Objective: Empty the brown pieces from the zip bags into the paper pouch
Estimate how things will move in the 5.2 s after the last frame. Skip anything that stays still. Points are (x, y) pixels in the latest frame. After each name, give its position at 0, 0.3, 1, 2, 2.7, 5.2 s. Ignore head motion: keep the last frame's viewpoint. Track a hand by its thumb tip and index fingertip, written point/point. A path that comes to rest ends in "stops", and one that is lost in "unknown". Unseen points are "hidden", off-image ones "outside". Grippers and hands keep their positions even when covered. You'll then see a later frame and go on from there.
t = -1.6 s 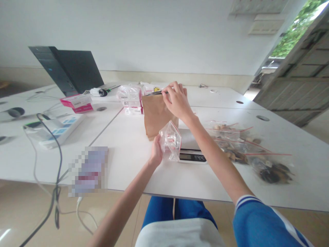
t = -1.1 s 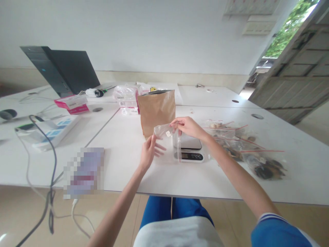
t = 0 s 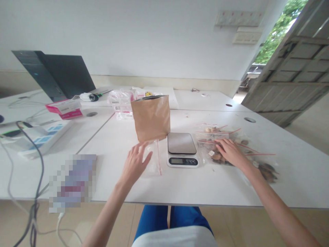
empty clear zip bag: (152, 158) (151, 168) stops
clear zip bag with red seal: (217, 152) (217, 149) (151, 149) (149, 151) (151, 162) (154, 143)
left hand: (150, 154)/(147, 144) (157, 166)/(155, 153) (158, 149)/(166, 152) (147, 141)/(148, 160) (149, 146)/(149, 171) (144, 143)/(152, 141)
right hand: (217, 145)/(213, 144) (222, 140)/(223, 142) (150, 146)/(160, 152) (145, 142)/(153, 154) (147, 163)/(152, 168) (149, 150)/(149, 148)

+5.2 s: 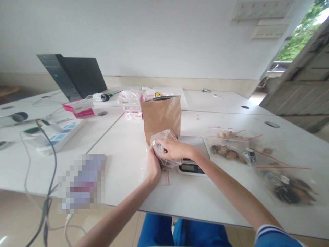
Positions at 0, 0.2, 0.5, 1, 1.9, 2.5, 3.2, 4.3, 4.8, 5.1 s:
bunch of dark and tan dried pieces: hidden hidden hidden hidden (165, 134) (174, 82) (167, 89) hidden hidden hidden
left hand: (153, 146)/(161, 144) (153, 147)/(161, 146) (153, 146)/(162, 145) (154, 146)/(163, 144) (150, 147)/(155, 140) (150, 147)/(157, 142) (151, 148)/(158, 142) (150, 145)/(155, 139) (150, 146)/(158, 138) (153, 145)/(163, 145)
right hand: (158, 154)/(158, 152) (158, 156)/(158, 151) (159, 151)/(159, 151) (159, 158)/(160, 153) (164, 139)/(163, 131) (169, 83)/(171, 78) (166, 89)/(162, 83) (165, 99)/(162, 98) (158, 156)/(161, 161) (160, 166)/(161, 164)

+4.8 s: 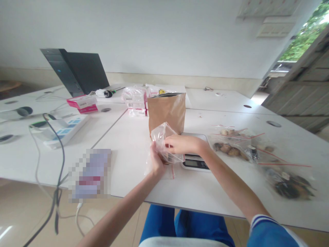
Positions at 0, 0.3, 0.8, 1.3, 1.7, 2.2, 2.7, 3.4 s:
bunch of brown dried pieces: hidden hidden (167, 155) (168, 151) (169, 138) (172, 139) (179, 99) (171, 91)
left hand: (155, 141)/(163, 134) (158, 141)/(168, 141) (158, 141)/(171, 139) (158, 140)/(166, 142) (157, 139)/(164, 137) (157, 139)/(164, 136) (157, 140)/(165, 135) (156, 138)/(160, 138)
right hand: (164, 150)/(166, 155) (165, 161)/(166, 159) (173, 165)/(169, 159) (171, 163)/(166, 158) (169, 147)/(166, 143) (172, 147)/(168, 144) (176, 102)/(176, 96) (168, 95)/(163, 92)

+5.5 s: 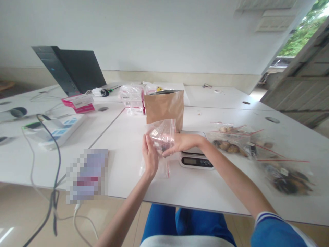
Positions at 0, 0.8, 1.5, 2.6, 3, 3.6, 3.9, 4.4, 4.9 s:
clear zip bag with red seal: (161, 139) (166, 157) stops
clear zip bag of brown pieces: (228, 145) (228, 145) (228, 145) (229, 141) (209, 143) (161, 148) (161, 154) (167, 151) (172, 136)
small dark dried piece: (164, 146) (183, 113) (174, 80) hidden hidden hidden hidden hidden hidden
left hand: (149, 135)/(154, 131) (148, 144)/(147, 136) (166, 160)/(164, 148) (162, 157)/(165, 151) (163, 158)/(164, 161) (169, 150)/(170, 146) (157, 148)/(161, 147) (163, 144)/(164, 156) (147, 147)/(154, 153)
right hand: (162, 156)/(156, 145) (184, 116)/(179, 112) (171, 83)/(169, 77) (223, 135)/(223, 134) unknown

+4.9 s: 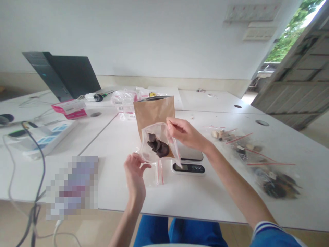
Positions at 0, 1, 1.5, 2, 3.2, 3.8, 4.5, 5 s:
clear zip bag of brown pieces: (158, 144) (159, 155) (157, 151) (159, 153) (153, 153) (153, 153) (153, 153) (155, 156)
bunch of large tan dried pieces: (159, 146) (156, 154) (154, 157) (159, 157) (163, 90) (157, 95) hidden hidden
right hand: (164, 128)/(174, 133) (156, 153)/(148, 151) (158, 165)/(150, 153) (158, 165)/(157, 158) (162, 92)/(166, 86) (158, 98)/(158, 95) (152, 104)/(153, 99) (157, 115)/(155, 124)

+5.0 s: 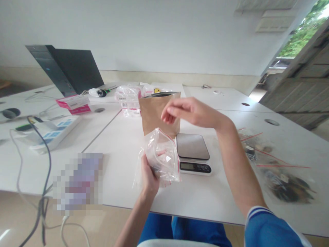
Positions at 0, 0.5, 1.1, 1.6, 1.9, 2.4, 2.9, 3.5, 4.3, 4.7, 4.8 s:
clear zip bag of brown pieces: (161, 155) (163, 151) (160, 136) (162, 136) (161, 137) (161, 137) (160, 139) (160, 140) (163, 134) (163, 133) (166, 136)
small bunch of tan dried pieces: (155, 170) (162, 162) (159, 150) (162, 148) (163, 147) (164, 145) (162, 147) (165, 145) (168, 124) (169, 127) (167, 129)
left hand: (149, 152)/(156, 147) (152, 151)/(156, 139) (155, 156)/(162, 149) (159, 152)/(164, 146) (159, 153)/(160, 142) (158, 156)/(161, 144) (163, 159)/(161, 144) (168, 158)/(161, 142) (164, 158)/(163, 143) (151, 145)/(155, 139) (152, 143)/(155, 140)

